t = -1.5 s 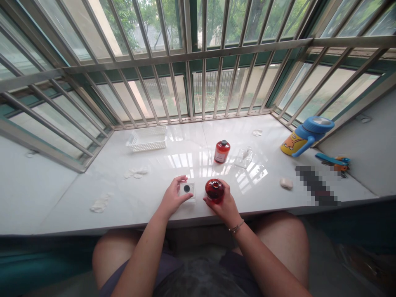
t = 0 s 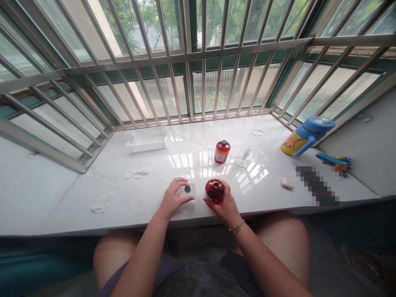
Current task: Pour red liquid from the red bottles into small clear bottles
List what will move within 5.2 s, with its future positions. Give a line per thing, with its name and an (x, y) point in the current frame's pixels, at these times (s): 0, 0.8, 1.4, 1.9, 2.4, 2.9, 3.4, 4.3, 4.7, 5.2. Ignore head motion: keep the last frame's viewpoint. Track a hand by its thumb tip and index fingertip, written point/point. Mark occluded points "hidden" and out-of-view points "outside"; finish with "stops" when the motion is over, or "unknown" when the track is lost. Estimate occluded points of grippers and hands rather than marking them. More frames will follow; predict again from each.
small clear square bottle with dark cap: (187, 191) (201, 169) (204, 162) stops
round dark red bottle: (215, 191) (214, 191) (214, 190) (212, 191) (213, 190) (215, 192) (214, 189) (206, 190) stops
white bottle cap: (142, 172) (142, 172) (151, 169) (157, 167) (210, 176) (216, 180) (216, 182) (200, 186) stops
left hand: (193, 197)/(189, 187) (206, 170)/(202, 164) (159, 170)/(157, 162) (161, 168)/(159, 163) (209, 181)/(205, 173) (213, 186)/(210, 176) (224, 195)/(215, 176) (211, 193)/(206, 181) (212, 192)/(206, 181) (213, 196)/(206, 181)
right hand: (206, 199)/(218, 180) (206, 199)/(218, 181) (205, 198)/(217, 180) (204, 198)/(217, 180) (205, 197)/(217, 179) (205, 198)/(217, 179) (208, 198)/(217, 179) (200, 190)/(207, 185) (200, 190)/(207, 183) (199, 191)/(206, 181)

